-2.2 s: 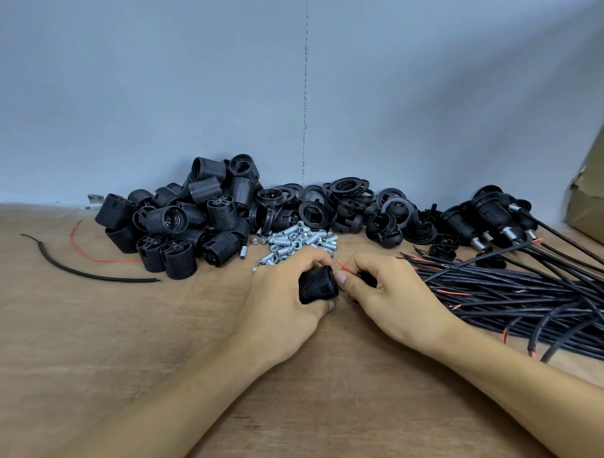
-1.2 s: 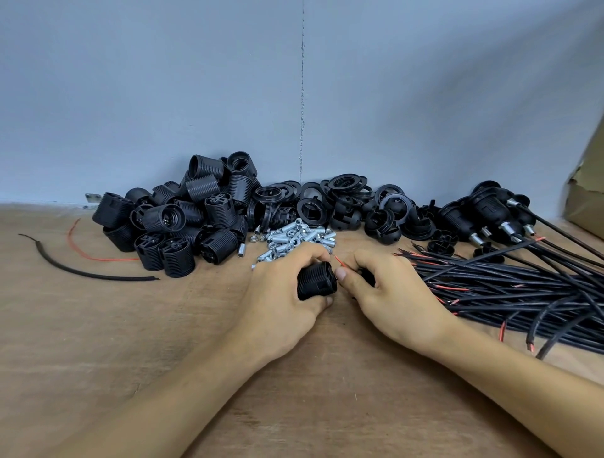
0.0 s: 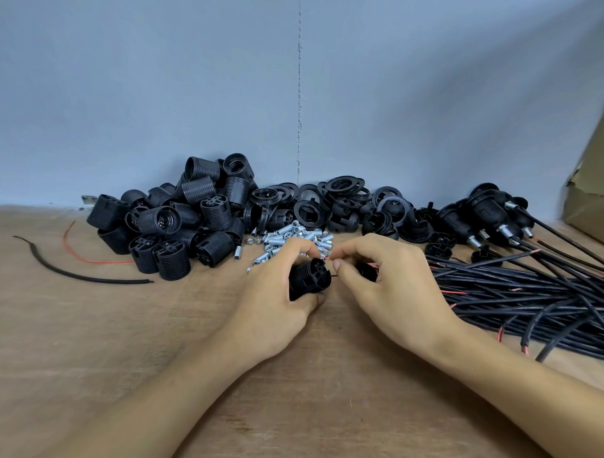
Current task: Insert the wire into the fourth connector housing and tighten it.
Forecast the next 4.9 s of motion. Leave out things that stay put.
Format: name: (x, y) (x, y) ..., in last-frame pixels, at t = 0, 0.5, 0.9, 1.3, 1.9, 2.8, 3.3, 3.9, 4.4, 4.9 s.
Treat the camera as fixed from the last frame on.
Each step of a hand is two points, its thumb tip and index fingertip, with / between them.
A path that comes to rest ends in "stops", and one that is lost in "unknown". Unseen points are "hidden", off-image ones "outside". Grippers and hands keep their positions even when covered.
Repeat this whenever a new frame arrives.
black threaded socket housing: (309, 279) (307, 278) (307, 277) (307, 278) (311, 284) (313, 284) (314, 285) stops
black cable with red and black leads: (333, 274) (330, 269) (331, 270) (331, 272) (334, 281) (340, 286) (341, 288) (342, 290) (342, 285) (344, 289)
left hand: (322, 294)/(321, 254) (319, 295)/(320, 259) (319, 294)/(320, 259) (314, 293)/(323, 261) (324, 297)/(335, 263) (331, 303)/(328, 274) (330, 303)/(331, 274) (333, 305)/(334, 274) (331, 301)/(331, 272) (334, 305)/(335, 277)
right hand: (339, 262)/(329, 262) (339, 267)/(331, 269) (339, 268)/(332, 270) (340, 267)/(333, 271) (338, 269)/(334, 271) (336, 267)/(337, 279) (338, 264)/(347, 284) (338, 266)/(344, 287) (340, 261)/(348, 284) (338, 265)/(350, 288)

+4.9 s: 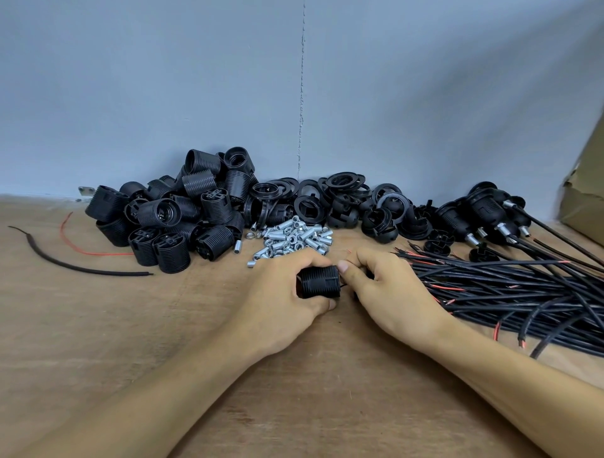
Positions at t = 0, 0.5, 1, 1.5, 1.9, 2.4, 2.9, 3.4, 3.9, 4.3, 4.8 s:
black threaded socket housing: (318, 281) (315, 265) (320, 261) (323, 265) (312, 254) (308, 252) (310, 255) (305, 256) (305, 258) (302, 268) (297, 265)
black base cap with metal stem: (368, 274) (367, 276) (353, 270) (354, 273) (344, 263) (346, 259) (346, 260) (339, 254) (339, 256) (333, 265) (324, 266)
black cable with red and black leads: (344, 284) (346, 265) (376, 280) (370, 280) (373, 268) (374, 266) (377, 265) (374, 261) (374, 261) (366, 270) (359, 274)
left hand: (334, 300)/(335, 271) (329, 278)/(318, 248) (337, 272)/(333, 249) (337, 279)/(333, 253) (323, 259)/(321, 244) (314, 254)/(321, 245) (317, 269)/(321, 242) (306, 230)/(312, 252) (306, 239)/(310, 255) (310, 259)/(319, 252) (343, 281)/(314, 254)
right hand: (338, 260)/(351, 283) (343, 249)/(345, 231) (341, 288)/(330, 265) (348, 288)/(330, 270) (339, 282)/(331, 254) (329, 271)/(330, 255) (331, 279)/(330, 247) (333, 272)/(329, 238) (336, 268)/(328, 242) (332, 285)/(325, 251) (334, 288)/(319, 252)

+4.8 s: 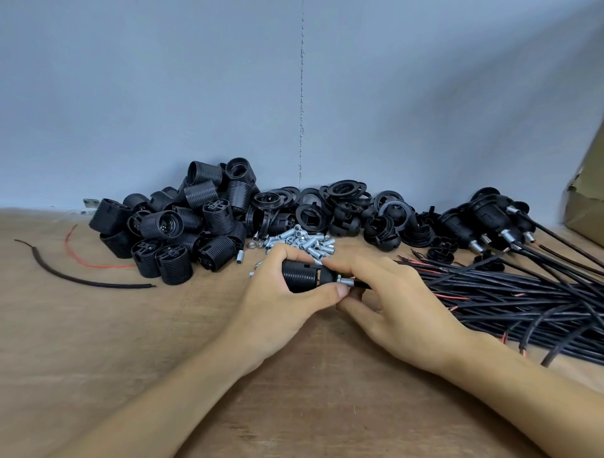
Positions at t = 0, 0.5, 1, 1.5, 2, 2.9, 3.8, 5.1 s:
black threaded socket housing: (299, 276) (303, 277) (308, 276) (325, 269) (327, 284) (324, 278) (329, 282) (334, 259)
black base cap with metal stem: (327, 277) (327, 278) (334, 283) (349, 260) (349, 275) (345, 273) (347, 287) (362, 260)
black cable with red and black leads: (362, 284) (361, 288) (369, 305) (372, 285) (376, 266) hidden hidden (386, 265)
black plastic flange ring: (311, 217) (311, 217) (311, 217) (311, 217) (311, 217) (307, 215) (321, 273) (313, 253)
left hand: (346, 292)/(316, 264) (344, 291)/(321, 266) (364, 307)/(326, 270) (350, 289)/(336, 263) (340, 301)/(324, 271) (338, 289)/(323, 268) (314, 258)/(321, 258) (310, 257)/(321, 265)
right hand: (337, 299)/(322, 262) (334, 305)/(320, 265) (340, 304)/(331, 277) (361, 271)/(339, 244) (369, 271)/(335, 259) (309, 213)/(310, 220) (339, 249)/(337, 266) (342, 276)/(340, 240)

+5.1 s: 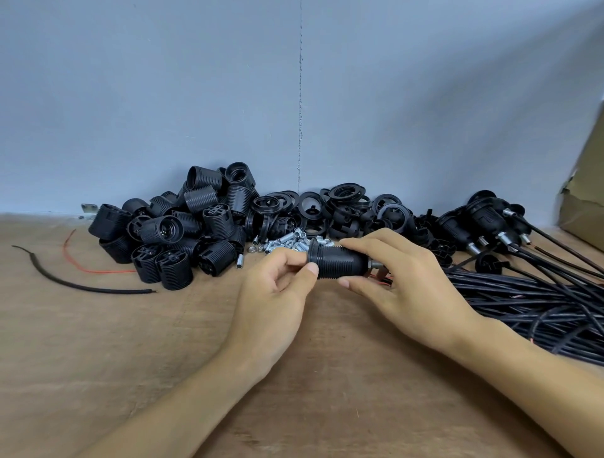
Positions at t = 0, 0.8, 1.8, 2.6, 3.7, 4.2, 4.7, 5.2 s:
black threaded socket housing: (334, 263) (338, 273) (345, 262) (354, 246) (345, 259) (338, 271) (337, 269) (346, 258)
black base cap with metal stem: (361, 263) (363, 275) (370, 269) (376, 254) (368, 264) (362, 273) (362, 270) (370, 260)
black plastic flange ring: (313, 257) (322, 270) (327, 257) (339, 240) (329, 256) (321, 270) (320, 272) (329, 256)
left hand: (310, 261)/(321, 269) (319, 273)/(325, 242) (299, 246)/(318, 260) (300, 242)/(323, 243) (325, 268)/(327, 266) (312, 251)/(328, 252) (316, 247)/(333, 256) (320, 252)/(330, 275)
right hand: (342, 280)/(340, 243) (356, 260)/(342, 252) (345, 281)/(345, 249) (348, 267)/(363, 239) (346, 279)/(349, 249) (341, 285)/(341, 251) (341, 284)/(337, 247) (345, 270)/(347, 241)

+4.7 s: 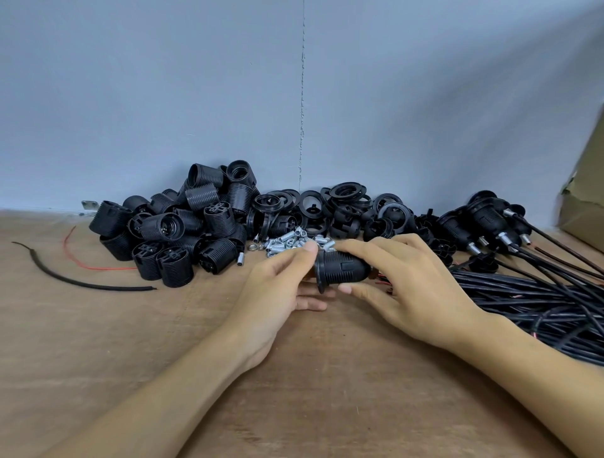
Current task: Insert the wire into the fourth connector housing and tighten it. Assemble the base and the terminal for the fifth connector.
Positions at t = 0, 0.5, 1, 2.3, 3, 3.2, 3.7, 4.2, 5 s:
black threaded socket housing: (338, 267) (347, 257) (348, 267) (465, 173) (477, 193) stops
black base cap with metal stem: (362, 268) (370, 259) (367, 270) hidden (494, 198) stops
black cable with red and black leads: hidden hidden hidden (556, 241) (542, 242) stops
black plastic flange ring: (321, 270) (330, 255) (328, 266) (452, 167) (469, 191) stops
left hand: (317, 245)/(334, 254) (321, 250)/(331, 274) (312, 233)/(332, 249) (313, 250)/(335, 281) (331, 275)/(340, 288) (329, 288)/(338, 286) (278, 282)/(287, 257) (262, 279)/(258, 257) (285, 272)/(293, 263)
right hand: (342, 282)/(338, 246) (346, 269)/(348, 240) (341, 282)/(338, 246) (466, 186)/(489, 173) (387, 200)/(389, 182) (340, 240)/(339, 221) (329, 253)/(319, 237) (302, 280)/(299, 267) (311, 282)/(303, 273)

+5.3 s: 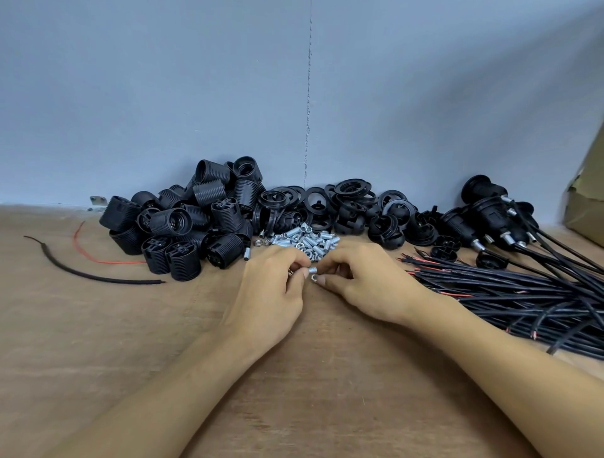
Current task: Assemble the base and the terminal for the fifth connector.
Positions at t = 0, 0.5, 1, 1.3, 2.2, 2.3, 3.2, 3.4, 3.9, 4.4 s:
small threaded metal tube: (311, 270) (306, 252) (307, 251) (310, 252) (311, 253) (311, 254) (310, 253) (309, 253) (316, 255) (310, 253)
small metal nut: (315, 278) (314, 249) (314, 243) (317, 246) (317, 250) (315, 250) (313, 249) (314, 252) (322, 254) (316, 252)
left hand: (301, 267)/(309, 265) (296, 252)/(299, 250) (302, 248)/(311, 256) (304, 249)/(309, 257) (308, 260)/(310, 252) (307, 259)/(310, 252) (306, 254)/(310, 250) (304, 254)/(311, 253) (310, 261)/(314, 255) (302, 254)/(306, 252)
right hand: (319, 273)/(316, 270) (319, 249)/(311, 250) (319, 247)/(313, 248) (321, 250)/(317, 248) (319, 252)/(314, 250) (318, 251)/(311, 250) (316, 248)/(307, 254) (318, 256)/(310, 248) (320, 231)/(320, 272) (329, 219)/(319, 258)

